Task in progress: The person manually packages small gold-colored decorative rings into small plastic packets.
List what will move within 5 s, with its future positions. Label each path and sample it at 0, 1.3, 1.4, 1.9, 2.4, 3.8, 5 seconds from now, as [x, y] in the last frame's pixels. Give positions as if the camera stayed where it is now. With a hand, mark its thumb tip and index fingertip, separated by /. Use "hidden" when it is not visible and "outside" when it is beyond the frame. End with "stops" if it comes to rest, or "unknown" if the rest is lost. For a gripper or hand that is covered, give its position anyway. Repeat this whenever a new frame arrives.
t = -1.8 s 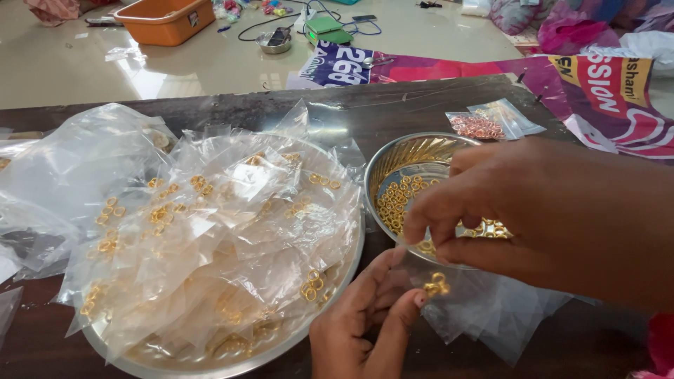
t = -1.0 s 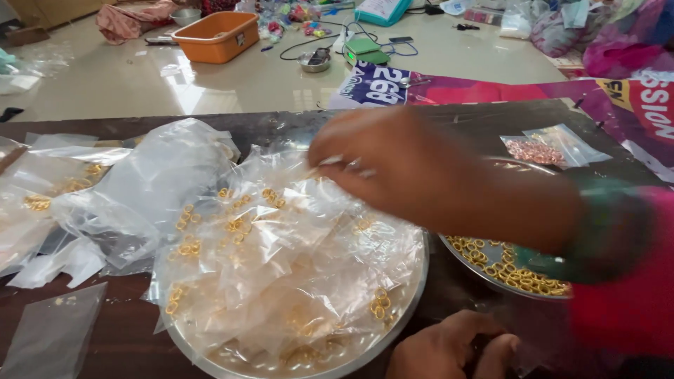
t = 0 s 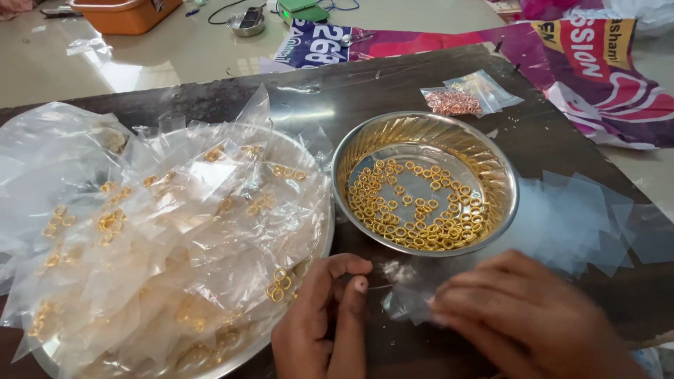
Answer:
small clear plastic packet: [413, 297] [401, 290] [394, 286] [386, 285] [385, 287] [394, 298] [398, 290]
bunch of small gold rings: hidden [403, 195] [405, 198] [406, 185] [403, 182] [416, 248] [416, 252]
left hand: [360, 282]/[360, 265] [394, 299]/[380, 286] [382, 301]/[372, 285] [372, 286]/[362, 258] [374, 288]/[363, 261] [391, 297]/[354, 232] [392, 300]/[354, 232]
right hand: [453, 326]/[444, 299] [391, 208]/[387, 204] [400, 185]/[394, 189] [403, 157]/[388, 169] [404, 171]/[386, 173] [397, 290]/[399, 293] [396, 278]/[400, 278]

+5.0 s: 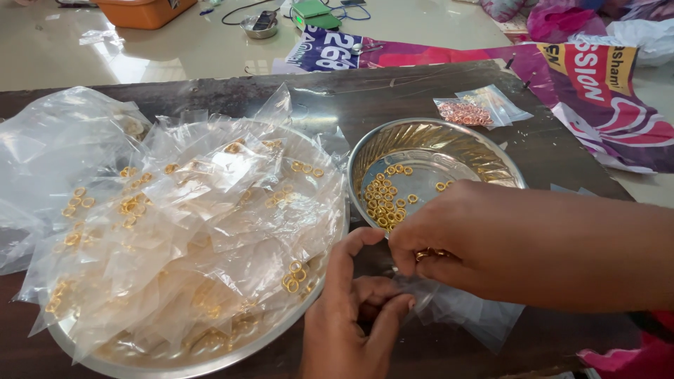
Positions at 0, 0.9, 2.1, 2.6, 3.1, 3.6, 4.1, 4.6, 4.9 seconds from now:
small clear plastic packet: [409, 291] [415, 281] [182, 170] stops
small clear plastic packet: hidden hidden hidden [664, 246] [664, 246] [483, 305] [426, 307] [429, 304] [431, 302]
bunch of small gold rings: [430, 254] [419, 291] [179, 167] stops
left hand: [404, 299]/[370, 230] [390, 288]/[354, 222] [409, 299]/[379, 270] [416, 300]/[384, 271] [419, 306]/[385, 276] [425, 315]/[402, 260] [409, 315]/[406, 305] [431, 337]/[418, 299] [403, 309]/[388, 284]
right hand: [415, 275]/[418, 276] [415, 267]/[402, 245] unknown

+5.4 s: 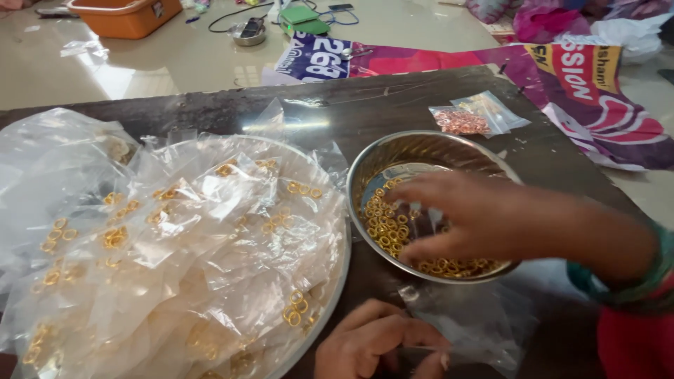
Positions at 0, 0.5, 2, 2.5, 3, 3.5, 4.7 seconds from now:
small clear plastic packet: [423, 342] [423, 312] [413, 298] [406, 292] [396, 296] [403, 295] [395, 299]
bunch of small gold rings: hidden [430, 203] hidden [465, 235] [432, 238] [420, 243] [393, 297]
left hand: [437, 359]/[432, 339] [408, 316]/[423, 316] [409, 314]/[407, 309] [394, 308]/[396, 303] [390, 309]/[391, 297] [394, 313]/[393, 301] [405, 316]/[387, 284]
right hand: [403, 248]/[388, 207] [430, 201]/[419, 206] [444, 187]/[427, 189] [459, 266]/[448, 262] [430, 282]/[413, 279] [408, 289]/[411, 267] [383, 306]/[406, 294]

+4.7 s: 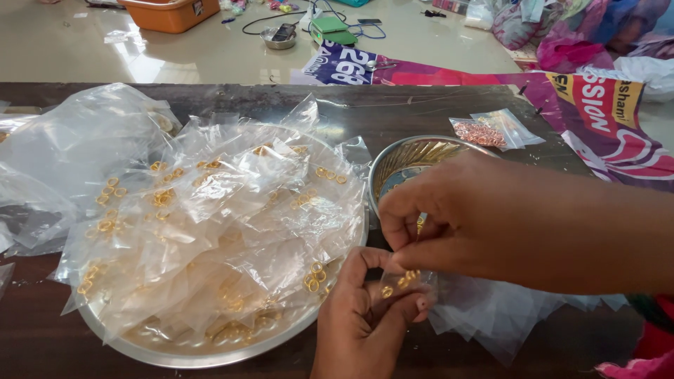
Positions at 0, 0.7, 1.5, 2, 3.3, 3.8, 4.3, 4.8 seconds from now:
small clear plastic packet: [404, 282] [389, 206] [206, 185] stops
small clear plastic packet: hidden hidden [466, 318] [438, 293] [427, 295] [412, 289] [410, 282] [419, 287]
bunch of small gold rings: [402, 281] [389, 214] [204, 184] stops
bunch of small gold rings: hidden hidden hidden hidden hidden [420, 212] [450, 182] [454, 202]
left hand: [413, 297]/[399, 267] [429, 317]/[397, 267] [405, 286]/[400, 269] [397, 282]/[394, 260] [427, 309]/[424, 303] [416, 298]/[414, 292] [413, 297]/[408, 290] [414, 294]/[411, 294]
right hand: [399, 272]/[420, 265] [399, 195]/[395, 190] [512, 355]/[489, 323] [496, 325]/[483, 295] [450, 237]/[443, 210] [419, 221]/[411, 217] [450, 156]/[431, 176] [447, 205]/[439, 207]

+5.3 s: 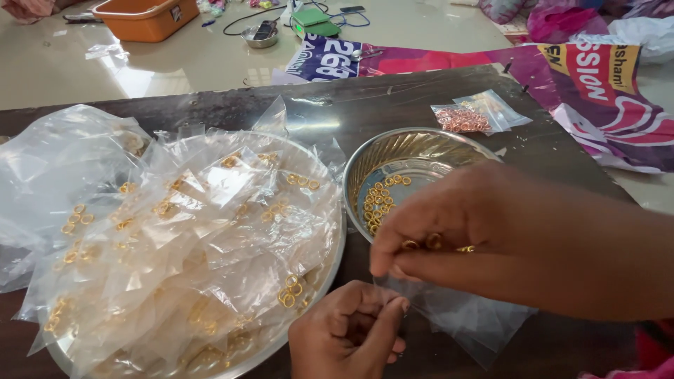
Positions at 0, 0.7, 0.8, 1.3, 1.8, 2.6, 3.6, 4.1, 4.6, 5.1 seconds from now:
small clear plastic packet: [398, 293] [410, 293] [404, 291] [403, 300] [411, 282] [410, 285] [416, 293] [405, 289] [403, 286] [406, 280]
bunch of small gold rings: [432, 243] [449, 261] [440, 258] [422, 275] [407, 289] [410, 294] [422, 294] [405, 293] [402, 291] [404, 286]
single small gold ring: hidden hidden hidden hidden hidden [414, 238] [414, 279] [409, 288] [403, 278] [413, 284]
left hand: [399, 303]/[396, 302] [400, 305]/[401, 297] [399, 305]/[400, 295] [405, 311]/[394, 275] [392, 307]/[385, 260] [392, 310]/[383, 259] [396, 310]/[394, 300] [393, 309]/[386, 289] [392, 309]/[385, 287] [397, 314]/[375, 260]
right hand: [405, 280]/[397, 282] [427, 289]/[410, 278] [417, 291]/[415, 281] [398, 298]/[391, 292] [412, 207]/[409, 190] [423, 239]/[419, 230] [441, 285]/[425, 246] [431, 303]/[416, 257] [426, 293]/[409, 241] [438, 270]/[418, 235]

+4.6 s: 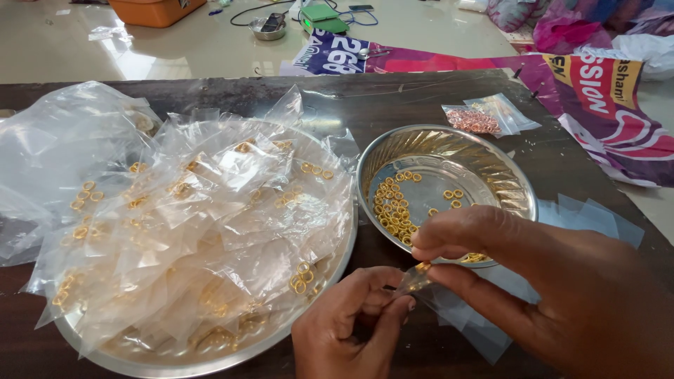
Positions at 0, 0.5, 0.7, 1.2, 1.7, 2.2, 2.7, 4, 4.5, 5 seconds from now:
small clear plastic packet: [415, 280] [418, 274] [401, 201] [187, 186] stops
small clear plastic packet: hidden hidden hidden hidden [477, 312] [468, 294] [442, 313] [446, 307] [445, 302] [415, 294]
bunch of small gold rings: [414, 284] [416, 280] [399, 208] [184, 189] stops
left hand: [405, 301]/[399, 278] [410, 306]/[389, 251] [418, 310]/[391, 251] [414, 312]/[403, 290] [406, 292]/[403, 277] [419, 300]/[406, 267] [414, 318]/[423, 293] [442, 335]/[436, 306] [420, 314]/[416, 311] [411, 318]/[411, 293]
right hand: [446, 283]/[431, 231] [458, 261]/[440, 226] [438, 194]/[418, 168] [263, 199]/[225, 179] [498, 353]/[491, 310] [526, 309]/[516, 279] [468, 338]/[466, 273] [476, 343]/[469, 312] [503, 231]/[492, 211] [420, 236]/[414, 227]

